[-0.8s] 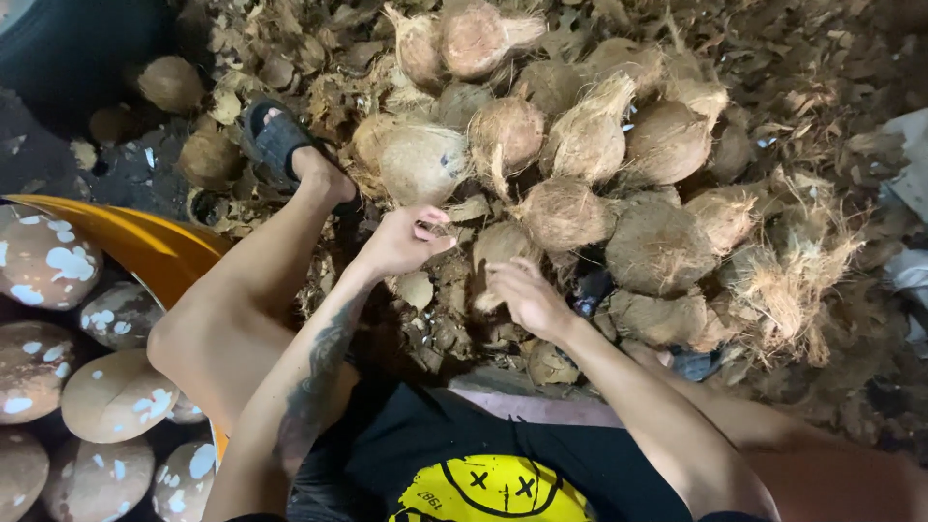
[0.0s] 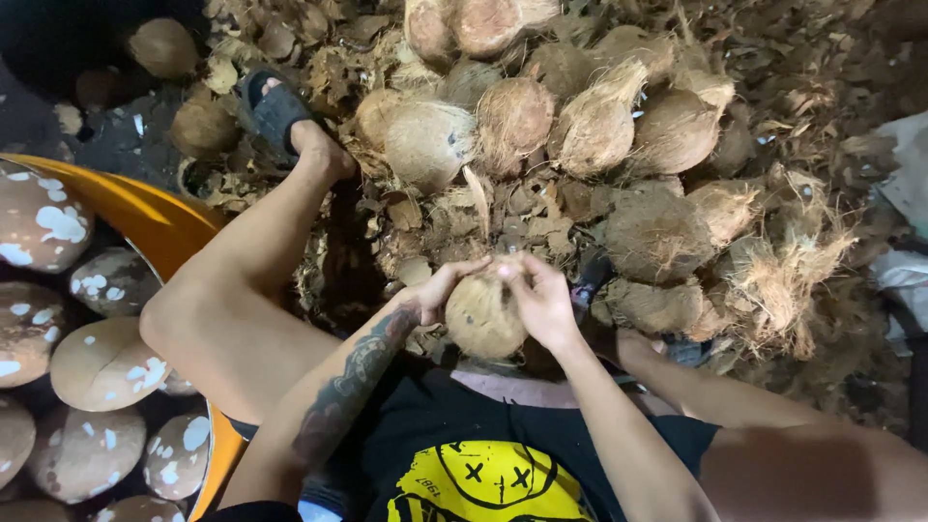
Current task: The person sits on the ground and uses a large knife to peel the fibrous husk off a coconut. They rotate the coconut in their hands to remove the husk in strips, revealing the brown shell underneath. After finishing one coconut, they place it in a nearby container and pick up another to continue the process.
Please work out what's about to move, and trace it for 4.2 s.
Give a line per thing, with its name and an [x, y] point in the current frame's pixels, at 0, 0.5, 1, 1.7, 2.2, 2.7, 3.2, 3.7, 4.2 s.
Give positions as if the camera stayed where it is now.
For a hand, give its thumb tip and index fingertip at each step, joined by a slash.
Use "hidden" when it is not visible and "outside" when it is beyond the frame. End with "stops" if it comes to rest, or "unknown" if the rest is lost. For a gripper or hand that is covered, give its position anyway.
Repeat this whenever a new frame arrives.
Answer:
round brown coconut: [486, 315] [501, 289] [504, 289] [511, 307] [513, 306] [506, 299] [500, 274] [505, 282] [535, 196]
tuft of coconut husk fiber: hidden hidden [566, 265] [493, 267] [565, 218] [492, 259] [494, 206] [745, 170] hidden
left hand: [493, 253]/[508, 277] [501, 250]/[511, 249] [499, 245]/[520, 254] [517, 301]/[534, 261] [508, 322]/[538, 261] [519, 319]/[547, 270] [509, 291]/[507, 229] [509, 295]/[521, 231] [533, 196]/[555, 159]
right hand: [501, 269]/[494, 271] [530, 235]/[529, 245] [590, 216]/[580, 262] [555, 255]/[531, 228] [561, 238]/[563, 247] [522, 266]/[517, 262] [519, 245]/[523, 229] [711, 211]/[695, 214] outside

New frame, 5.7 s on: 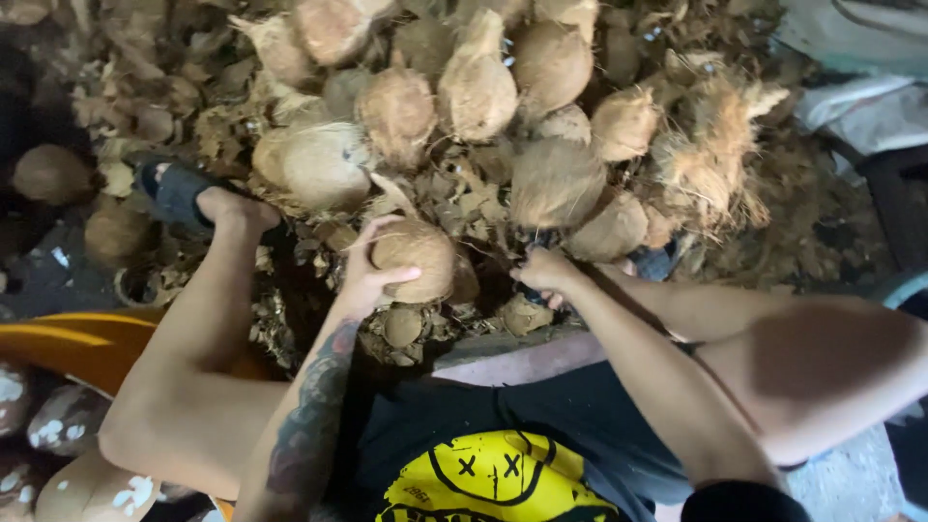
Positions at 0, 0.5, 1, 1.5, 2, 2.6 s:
round brown coconut: [413, 261] [407, 262] [410, 262] [404, 271] [397, 267] [392, 253]
large curved knife with purple and black handle: [534, 278] [538, 293] [554, 248] [492, 242] [504, 199] [513, 217]
large dark hairy coconut: [557, 183] [530, 222] [455, 182] [435, 199] stops
left hand: [421, 276]/[401, 215] [414, 267]/[391, 218] [422, 289]/[398, 219] [411, 270]/[387, 228] [400, 271]/[382, 218] [393, 260]/[369, 208]
right hand: [509, 276]/[526, 261] [522, 270]/[525, 266] [545, 287]/[544, 276] [504, 312]/[503, 309] [484, 251]/[476, 229] [494, 244]/[484, 247]

